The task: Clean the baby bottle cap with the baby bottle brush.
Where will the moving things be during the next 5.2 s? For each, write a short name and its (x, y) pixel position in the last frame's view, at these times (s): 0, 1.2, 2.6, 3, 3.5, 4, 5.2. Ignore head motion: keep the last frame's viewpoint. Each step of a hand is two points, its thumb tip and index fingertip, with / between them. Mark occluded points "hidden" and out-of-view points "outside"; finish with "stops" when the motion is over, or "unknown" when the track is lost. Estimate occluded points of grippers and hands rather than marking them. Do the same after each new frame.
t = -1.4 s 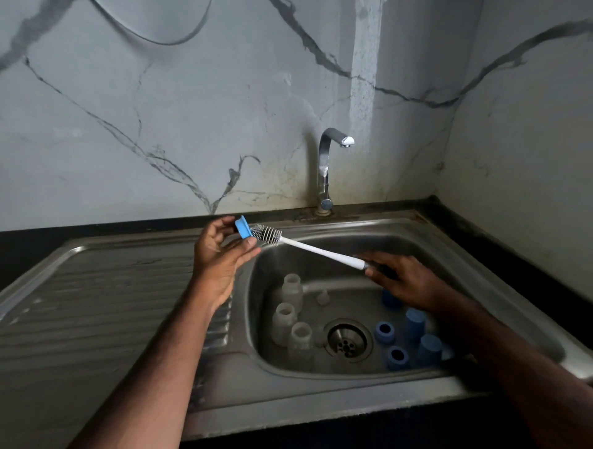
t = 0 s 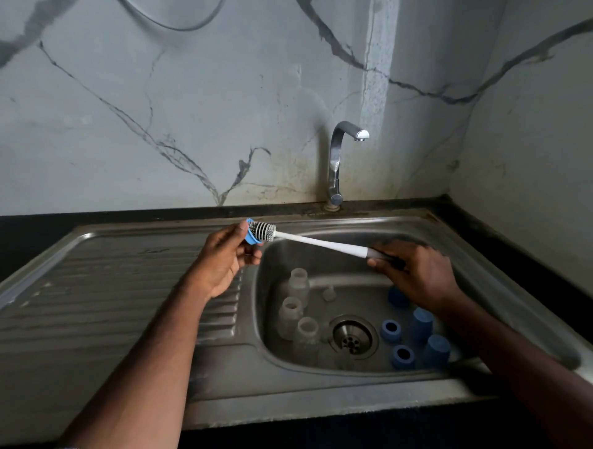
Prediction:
left hand: (248, 226)/(259, 229) (257, 237)/(260, 222) (252, 227)/(257, 213) (250, 222)/(254, 244) (247, 226)/(260, 232) (245, 223)/(258, 224) (244, 215)/(255, 239)
right hand: (373, 259)/(372, 241) (373, 261)/(372, 242) (368, 264)/(374, 279) (375, 265)/(370, 249) (375, 264)/(370, 243) (377, 267)/(372, 245) (375, 258)/(370, 239)

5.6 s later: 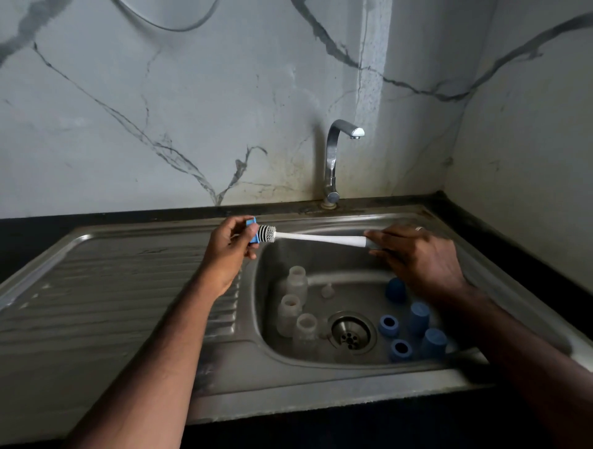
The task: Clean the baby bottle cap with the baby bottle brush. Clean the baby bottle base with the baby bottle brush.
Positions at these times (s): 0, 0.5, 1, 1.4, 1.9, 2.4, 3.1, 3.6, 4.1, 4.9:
white and grey bottle brush: (324, 239) (330, 238) (329, 233) (330, 246) (343, 238) (408, 252) (420, 252) (426, 248) (417, 231) (366, 247)
light blue bottle collar ring: (252, 231) (252, 223) (257, 223) (255, 230) (262, 231) (343, 257) (363, 287) (362, 290) stops
dark blue domed bottle cap: (396, 290) (396, 290) (396, 290) (396, 290) (396, 290) (396, 290) (396, 290) (396, 288) (361, 255) (297, 248)
left hand: (253, 225)/(255, 222) (260, 234)/(251, 214) (267, 238)/(257, 215) (248, 224)/(257, 224) (262, 235)/(262, 223) (343, 267)/(344, 248) (360, 294)/(360, 277) (393, 295)/(392, 272) (359, 259)/(354, 246) (286, 241)/(293, 241)
right hand: (378, 252)/(370, 230) (376, 255)/(374, 237) (377, 249)/(373, 247) (376, 260)/(374, 247) (389, 256)/(385, 244) (445, 261)/(448, 256) (454, 258)/(461, 254) (462, 254)/(468, 252) (454, 249)/(457, 249) (420, 255)/(416, 240)

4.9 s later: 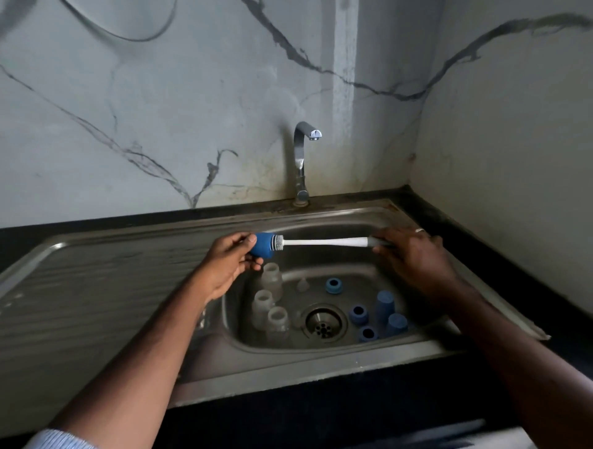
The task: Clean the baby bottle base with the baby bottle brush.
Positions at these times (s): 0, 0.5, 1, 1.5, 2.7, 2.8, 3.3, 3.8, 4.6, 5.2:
white and grey bottle brush: (328, 242) (324, 239) (322, 236) (327, 246) (314, 243) (314, 243) (317, 236) (317, 239) stops
dark blue domed bottle cap: (263, 245) (258, 240) (255, 238) (257, 246) (251, 240) (247, 235) (247, 227) (253, 237) (250, 239) (248, 240)
left hand: (253, 239)/(259, 239) (248, 235)/(255, 231) (246, 232)/(253, 229) (251, 235)/(262, 246) (251, 239)/(252, 231) (250, 245)/(248, 224) (254, 242)/(245, 219) (248, 227)/(251, 231) (255, 245)/(249, 232) (255, 239)/(250, 231)
right hand: (376, 246)/(372, 233) (374, 247)/(372, 233) (372, 249)/(369, 235) (373, 251)/(368, 235) (359, 252)/(363, 244) (359, 253)/(363, 243) (363, 247)/(365, 244) (364, 248)/(364, 242) (356, 250)/(362, 243) (359, 250)/(361, 240)

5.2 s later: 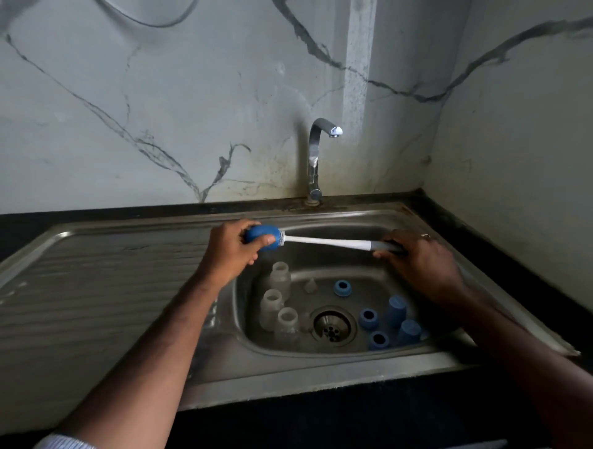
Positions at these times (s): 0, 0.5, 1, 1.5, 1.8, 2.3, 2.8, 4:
white and grey bottle brush: (329, 242) (330, 246) (329, 236) (331, 228) (326, 237) (330, 238) (324, 235) (334, 225)
dark blue domed bottle cap: (263, 237) (267, 240) (258, 222) (262, 215) (265, 214) (265, 231) (257, 238) (236, 208)
left hand: (269, 237)/(264, 228) (269, 231)/(266, 232) (248, 212)/(267, 223) (264, 217)/(258, 207) (268, 221)/(261, 201) (260, 221)/(270, 233) (254, 225)/(262, 239) (241, 207)/(233, 197)
right hand: (377, 253)/(379, 243) (382, 254)/(379, 239) (380, 251)/(378, 241) (383, 245)/(382, 232) (375, 248)/(375, 262) (378, 249)/(380, 237) (376, 244)/(378, 229) (381, 245)/(376, 241)

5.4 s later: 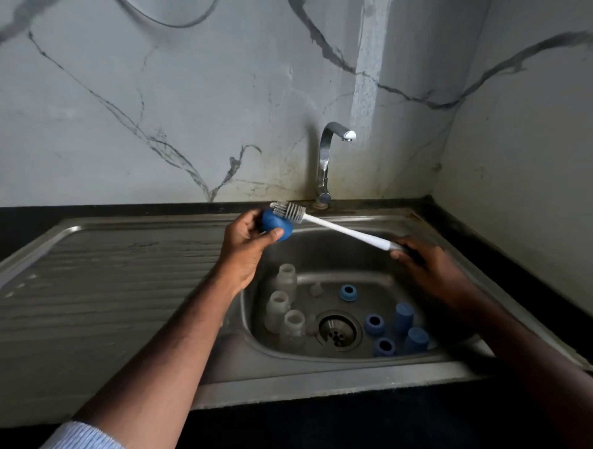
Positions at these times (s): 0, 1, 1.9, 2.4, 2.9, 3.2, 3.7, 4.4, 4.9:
left hand: (284, 232)/(273, 213) (273, 227)/(273, 212) (292, 237)/(283, 216) (287, 230)/(267, 214) (294, 234)/(280, 213) (292, 234)/(288, 218) (287, 244)/(277, 216) (288, 252)/(277, 222) (293, 245)/(279, 216)

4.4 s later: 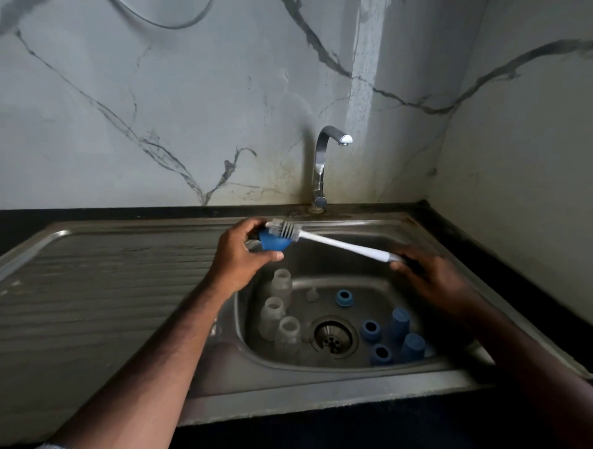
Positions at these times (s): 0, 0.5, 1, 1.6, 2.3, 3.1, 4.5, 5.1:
white and grey bottle brush: (343, 245) (349, 241) (337, 243) (338, 244) (351, 242) (340, 236) (345, 257) (336, 260)
dark blue domed bottle cap: (274, 240) (279, 235) (269, 234) (281, 240) (277, 234) (273, 226) (277, 261) (267, 254)
left hand: (283, 257)/(271, 226) (288, 251)/(274, 221) (282, 241)/(271, 219) (288, 251)/(281, 228) (286, 248)/(279, 216) (275, 224)/(283, 227) (284, 279)/(294, 245) (275, 276)/(288, 238)
right hand: (391, 262)/(385, 252) (396, 258)/(388, 248) (388, 263)/(383, 249) (387, 265)/(381, 256) (397, 261)/(392, 261) (387, 262)/(380, 263) (396, 263)/(392, 250) (385, 270)/(385, 264)

